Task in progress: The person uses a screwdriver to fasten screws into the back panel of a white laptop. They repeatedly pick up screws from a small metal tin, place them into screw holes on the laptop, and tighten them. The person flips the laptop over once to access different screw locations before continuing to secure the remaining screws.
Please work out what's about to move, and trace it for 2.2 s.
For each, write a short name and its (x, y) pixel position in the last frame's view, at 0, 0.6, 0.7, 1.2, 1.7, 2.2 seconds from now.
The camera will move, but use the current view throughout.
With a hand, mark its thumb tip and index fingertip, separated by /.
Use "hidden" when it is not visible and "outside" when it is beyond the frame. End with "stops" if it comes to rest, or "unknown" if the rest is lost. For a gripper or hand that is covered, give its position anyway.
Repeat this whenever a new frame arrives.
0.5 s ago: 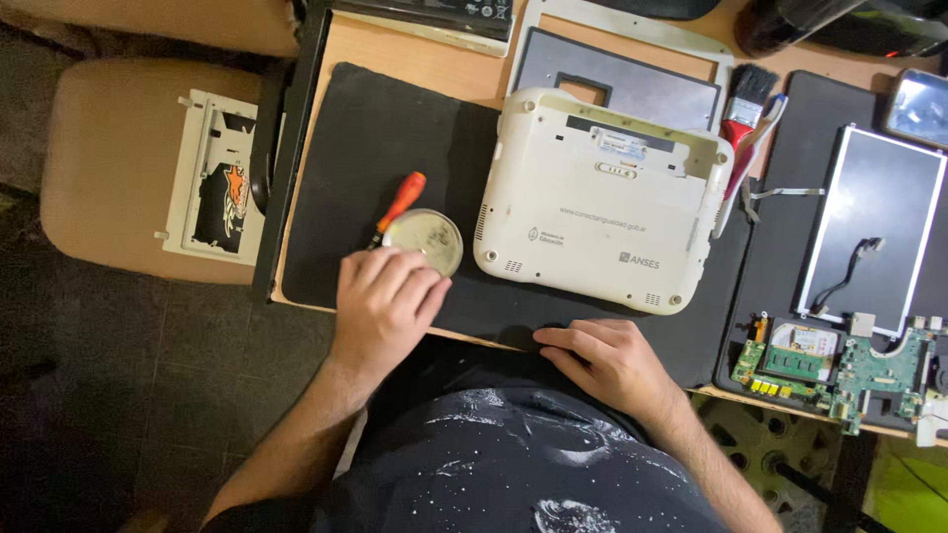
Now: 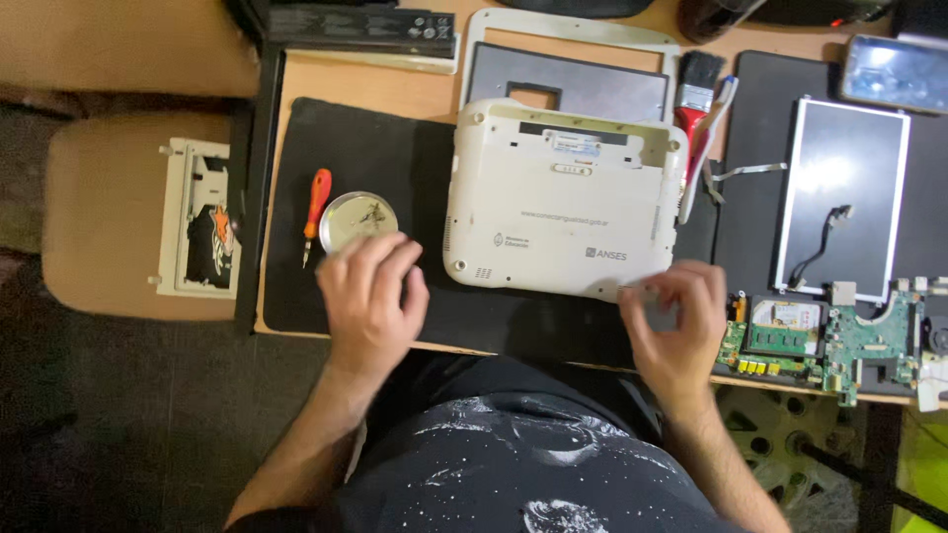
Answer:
white laptop: (563, 204) (561, 215) (561, 227) (552, 283) stops
left hand: (414, 264)/(418, 247) (490, 248)/(476, 205) (485, 265)/(474, 230) (480, 316)/(473, 277) (374, 147)/(358, 126) (322, 87)/(316, 25)
right hand: (630, 281)/(646, 287) (630, 281)/(683, 243) (644, 292)/(696, 259) (635, 343)/(669, 309) (463, 194)/(451, 129) (429, 88)/(413, 28)

